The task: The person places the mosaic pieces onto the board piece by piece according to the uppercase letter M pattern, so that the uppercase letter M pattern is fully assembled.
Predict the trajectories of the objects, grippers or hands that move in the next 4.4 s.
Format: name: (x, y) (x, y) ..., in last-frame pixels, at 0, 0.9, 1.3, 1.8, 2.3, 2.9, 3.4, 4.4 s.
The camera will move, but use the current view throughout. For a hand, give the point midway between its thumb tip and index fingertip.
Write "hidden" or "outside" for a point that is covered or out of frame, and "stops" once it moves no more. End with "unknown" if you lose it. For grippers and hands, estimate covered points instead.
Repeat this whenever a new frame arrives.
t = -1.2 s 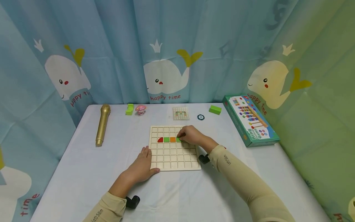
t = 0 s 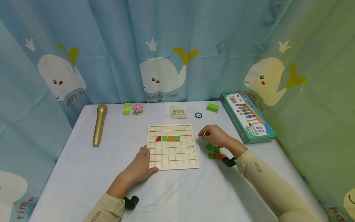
red quarter-circle mosaic tile: (220, 147) (220, 147) (220, 146) (220, 145) (221, 142) (214, 136) (205, 131) (188, 133)
right hand: (206, 137) (226, 145) (227, 145) (226, 146) (227, 143) (220, 137) (211, 131) (196, 133)

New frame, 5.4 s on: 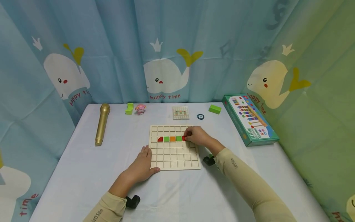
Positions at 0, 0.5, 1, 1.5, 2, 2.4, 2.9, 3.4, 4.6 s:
green square mosaic tile: (211, 148) (211, 148) (211, 148) (211, 148) (211, 148) (207, 146) (196, 142) (186, 141) (163, 143)
right hand: (191, 138) (192, 138) (205, 141) (216, 148) (217, 149) (214, 145) (203, 140) (192, 139) (170, 141)

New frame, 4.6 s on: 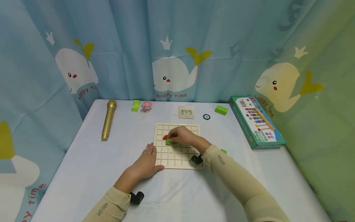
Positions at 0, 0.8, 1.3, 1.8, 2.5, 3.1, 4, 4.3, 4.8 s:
orange square mosaic tile: (231, 160) (231, 160) hidden hidden hidden (230, 160) (227, 156) (215, 151) (200, 146)
right hand: (175, 140) (170, 143) (178, 142) (196, 144) (223, 153) (236, 160) (235, 156) (222, 151) (206, 145)

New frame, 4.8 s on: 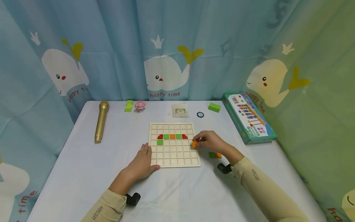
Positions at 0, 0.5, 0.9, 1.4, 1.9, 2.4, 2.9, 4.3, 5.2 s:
orange square mosaic tile: (195, 144) (183, 145) (175, 146) (167, 146) (161, 147) stops
right hand: (201, 143) (189, 144) (182, 144) (173, 144) (168, 146) (166, 148) (171, 147) (215, 143) (223, 148)

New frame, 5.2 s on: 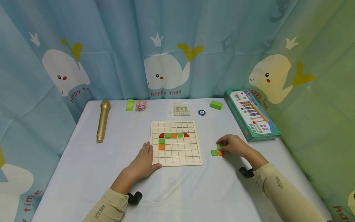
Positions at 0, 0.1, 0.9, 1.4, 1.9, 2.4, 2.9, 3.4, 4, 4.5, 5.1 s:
green square mosaic tile: (219, 147) (219, 147) (213, 143) (205, 141) (196, 140) (189, 140) (181, 141) (175, 140) stops
right hand: (225, 146) (225, 146) (220, 141) (213, 139) (204, 139) (196, 139) (188, 138) (182, 139) (181, 140) (184, 139) (199, 139)

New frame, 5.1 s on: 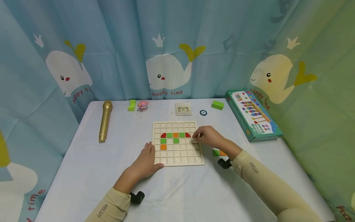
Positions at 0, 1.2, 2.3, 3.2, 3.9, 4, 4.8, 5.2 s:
green square mosaic tile: (216, 152) (216, 152) (214, 153) (205, 146) (194, 142) (194, 142) (189, 141) (189, 140)
right hand: (201, 139) (222, 151) (221, 153) (211, 144) (201, 140) (200, 140) (195, 139) (195, 140)

